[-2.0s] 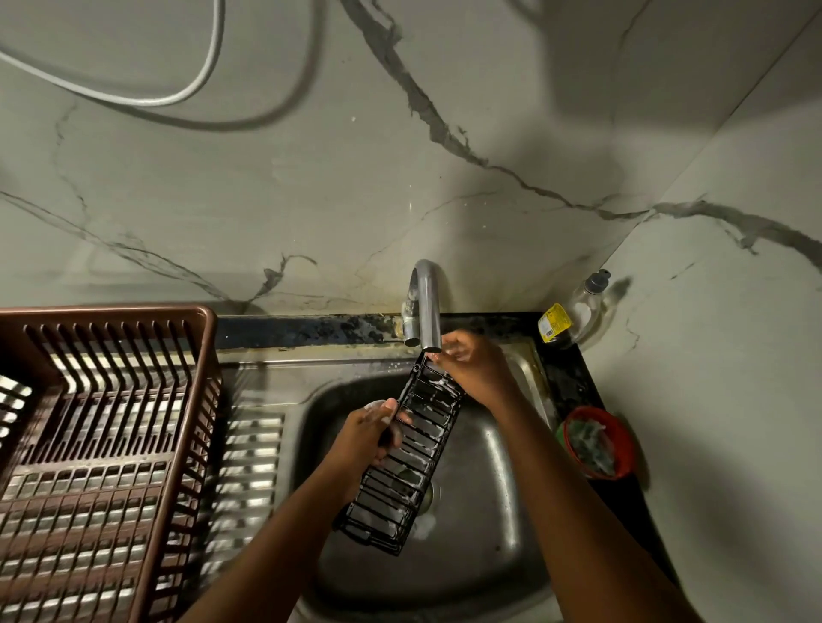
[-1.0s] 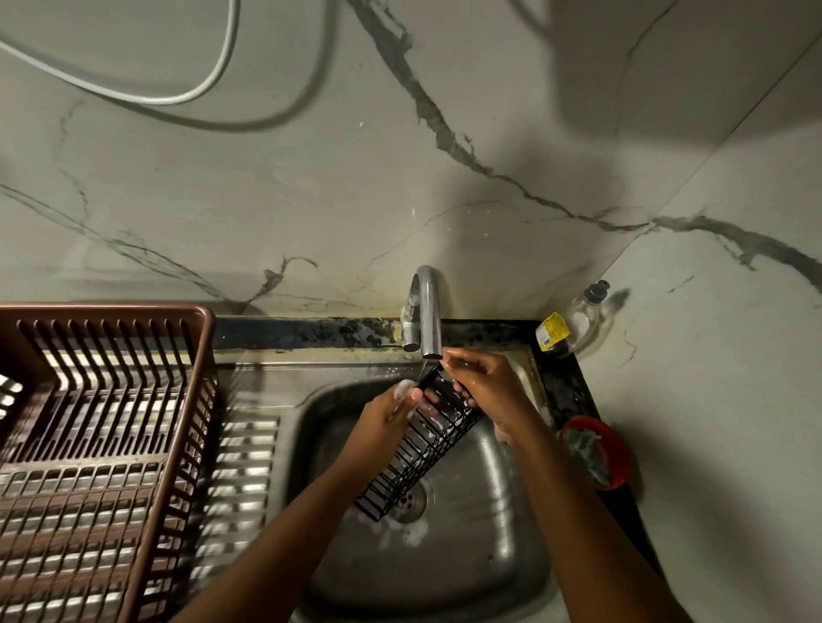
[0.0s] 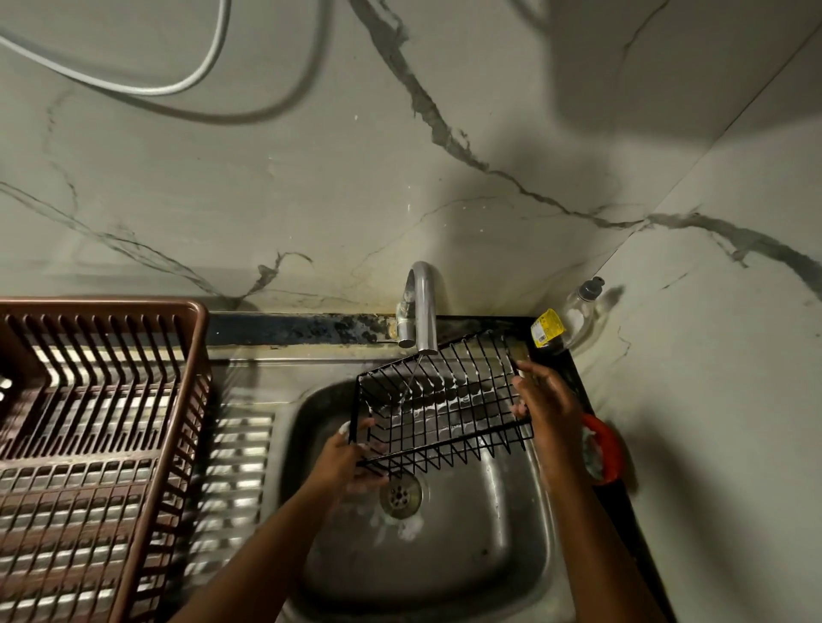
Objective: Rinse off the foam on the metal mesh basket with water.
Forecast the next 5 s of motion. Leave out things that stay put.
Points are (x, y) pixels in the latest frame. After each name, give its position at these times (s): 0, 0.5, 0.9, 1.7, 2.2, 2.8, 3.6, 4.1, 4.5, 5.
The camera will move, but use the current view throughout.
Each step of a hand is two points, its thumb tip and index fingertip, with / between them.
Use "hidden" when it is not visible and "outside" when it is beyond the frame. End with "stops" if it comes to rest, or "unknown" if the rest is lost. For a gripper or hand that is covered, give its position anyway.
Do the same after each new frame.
black wire mesh basket: (441, 405) (423, 422) (405, 427) (406, 434) (397, 409) (426, 439) (429, 445) (457, 446) (464, 434) (487, 436)
left hand: (362, 448)/(374, 426) (340, 450)/(345, 401) (345, 415)/(350, 416) (355, 424)/(339, 419) (327, 428)/(345, 427) (348, 427)/(375, 466) (342, 433)/(373, 474) (376, 438)/(398, 486) (380, 421)/(404, 461) (398, 427)/(419, 466)
right hand: (515, 376)/(518, 365) (492, 428)/(499, 414) (481, 420)/(484, 403) (394, 414)/(428, 388) (433, 414)/(428, 410) (499, 407)/(489, 401) (504, 410)/(503, 413) (523, 413)/(523, 424) (528, 415)/(533, 402) (547, 424)/(554, 407)

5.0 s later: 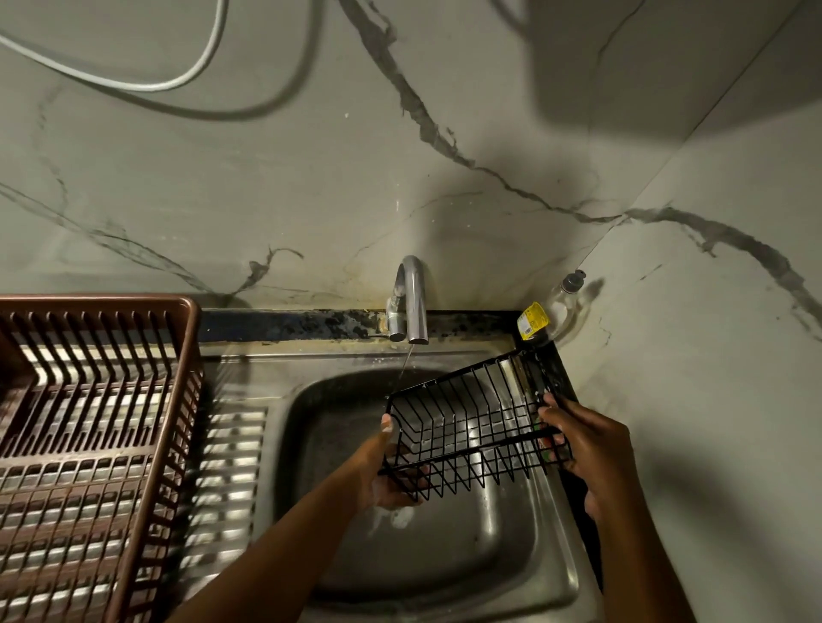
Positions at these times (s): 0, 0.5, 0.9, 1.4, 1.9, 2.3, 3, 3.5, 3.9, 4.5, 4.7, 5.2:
black wire mesh basket: (478, 423) (451, 427) (417, 450) (413, 453) (416, 444) (402, 431) (367, 443) (343, 441) (328, 434) (310, 410) (312, 402) (303, 402)
left hand: (391, 417)/(412, 455) (364, 413)/(385, 440) (338, 425)/(347, 445) (343, 416)/(340, 433) (337, 410)/(344, 431) (321, 414)/(333, 421) (281, 413)/(293, 435) (260, 412)/(267, 432) (248, 420)/(253, 421) (241, 418)/(221, 394) (244, 412)/(224, 382) (252, 414)/(221, 384)
right hand: (534, 406)/(541, 391) (532, 421)/(528, 413) (499, 429)/(502, 397) (363, 395)/(362, 378) (448, 394)/(448, 390) (463, 380)/(461, 386) (438, 383)/(431, 388) (414, 381)/(407, 387) (406, 378)/(386, 385) (401, 359)/(376, 354) (407, 356)/(386, 352) (388, 374)/(384, 373)

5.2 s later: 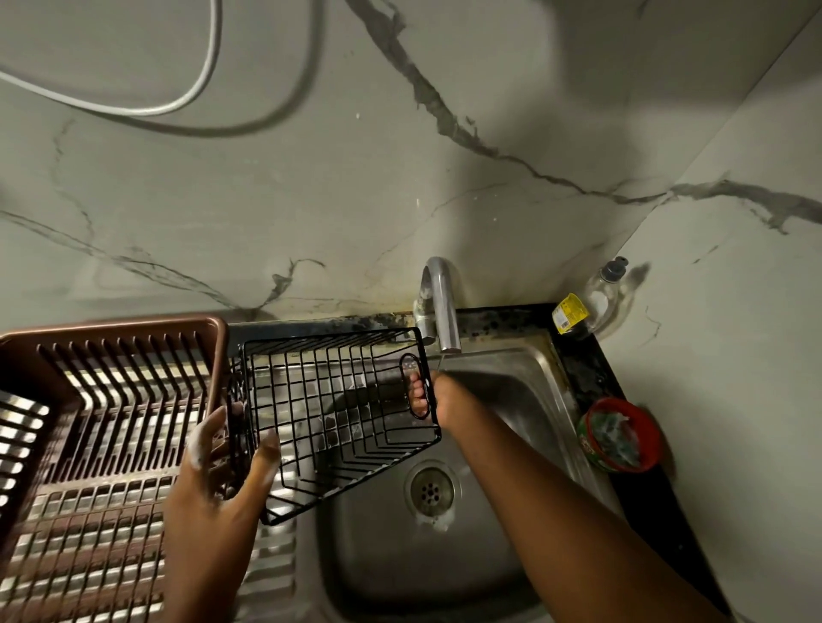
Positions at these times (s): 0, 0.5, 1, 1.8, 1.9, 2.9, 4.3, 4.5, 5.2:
black wire mesh basket: (334, 419) (362, 416) (375, 403) (444, 396) (452, 395) (482, 399) (550, 396) (548, 392) (595, 398)
left hand: (282, 443)/(248, 415) (318, 447)/(282, 406) (306, 415)/(288, 383) (368, 436)/(378, 433) (371, 428)/(384, 429) (393, 412)/(402, 415) (464, 368)/(480, 366) (440, 363)/(466, 354) (431, 357)/(443, 351)
right hand: (419, 380)/(415, 380) (439, 367)/(440, 376) (463, 308)/(458, 352) (539, 329)/(522, 366) (542, 333)/(523, 369) (547, 390)/(569, 353) (620, 404)/(660, 368) (626, 399)/(667, 368) (685, 415)/(740, 390)

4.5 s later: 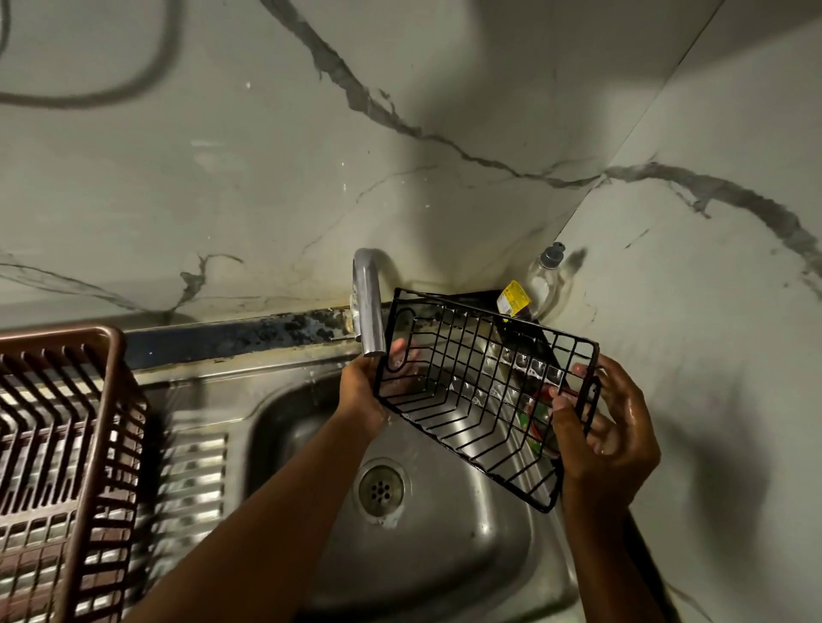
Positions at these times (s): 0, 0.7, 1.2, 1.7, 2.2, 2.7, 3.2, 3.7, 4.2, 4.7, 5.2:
black wire mesh basket: (485, 389) (527, 396) (513, 399) (442, 391) (418, 379) (410, 374) (363, 426) (367, 418) (369, 426) (355, 459) (344, 450)
left hand: (379, 362)/(406, 350) (370, 355)/(381, 349) (371, 327)/(384, 325) (356, 393)/(363, 394) (343, 394)/(351, 375) (330, 398)/(339, 384) (286, 394)/(300, 396) (280, 402)/(298, 401) (293, 444)/(308, 440) (237, 445)/(278, 449) (299, 416)/(281, 409)
right hand: (558, 396)/(597, 362) (614, 411)/(665, 384) (601, 414)/(632, 388) (511, 399)/(543, 367) (493, 385)/(517, 340) (482, 377)/(493, 328) (433, 373)/(424, 358) (391, 412)/(388, 403) (439, 418)/(428, 417) (400, 385)/(377, 404) (403, 381)/(375, 405)

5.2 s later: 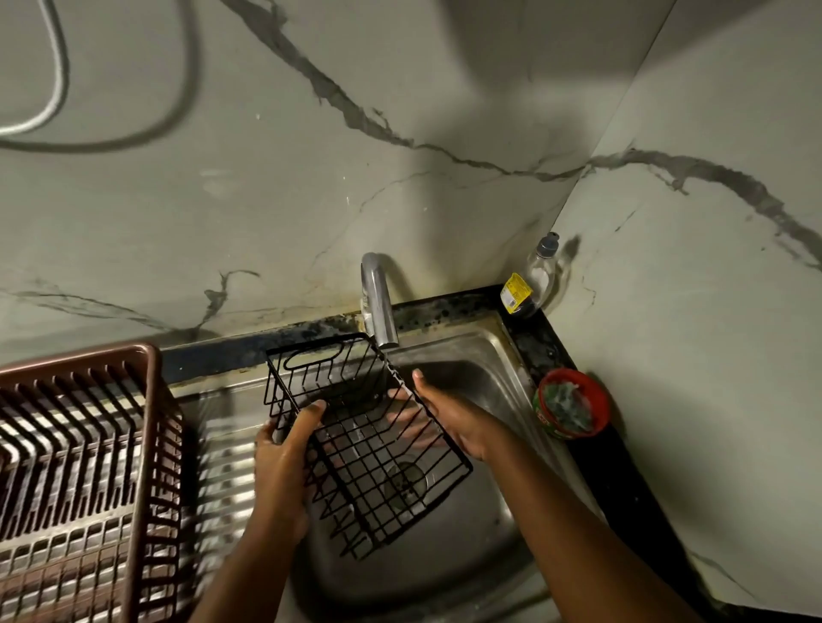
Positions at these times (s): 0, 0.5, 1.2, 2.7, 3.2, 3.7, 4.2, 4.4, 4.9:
black wire mesh basket: (366, 441) (353, 443) (372, 464) (340, 422) (326, 409) (300, 408) (315, 404) (323, 401) (361, 402)
left hand: (324, 408)/(305, 407) (330, 402)/(265, 405) (354, 424)/(291, 421) (324, 393)/(247, 390) (306, 380)/(228, 388) (275, 384)/(199, 404) (291, 380)/(215, 401) (300, 380)/(229, 399) (323, 410)/(317, 406)
right hand: (416, 373)/(392, 399) (425, 410)/(407, 415) (443, 437)/(425, 439) (450, 424)/(430, 422) (439, 408)/(421, 406) (420, 398)/(405, 389) (430, 397)/(416, 388) (437, 396)/(423, 387) (465, 406)/(460, 386)

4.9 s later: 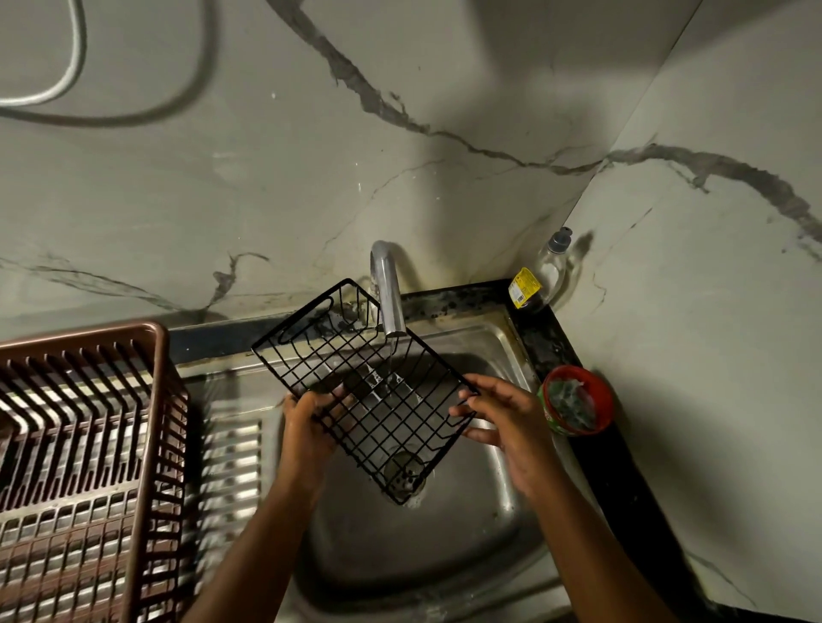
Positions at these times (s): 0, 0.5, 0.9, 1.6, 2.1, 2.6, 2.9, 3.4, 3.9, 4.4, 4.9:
black wire mesh basket: (366, 389) (384, 391) (400, 392) (372, 396) (334, 382) (373, 382) (363, 380) (346, 380) (330, 381) (385, 361) (372, 345)
left hand: (328, 396)/(322, 392) (341, 392)/(347, 387) (353, 386)/(355, 382) (335, 403)/(327, 392) (311, 415)/(299, 402) (353, 408)/(333, 398) (327, 409)/(331, 403) (325, 421)/(330, 421) (307, 428)/(313, 431) (355, 397)/(354, 384) (346, 382)/(353, 385)
right hand: (470, 398)/(466, 378) (486, 404)/(480, 382) (494, 408)/(490, 387) (475, 407)/(472, 382) (438, 374)/(445, 355) (468, 377)/(460, 377) (457, 365)/(447, 370) (442, 356)/(436, 359) (424, 351)/(417, 356) (478, 352)/(467, 355) (464, 330)/(459, 334)

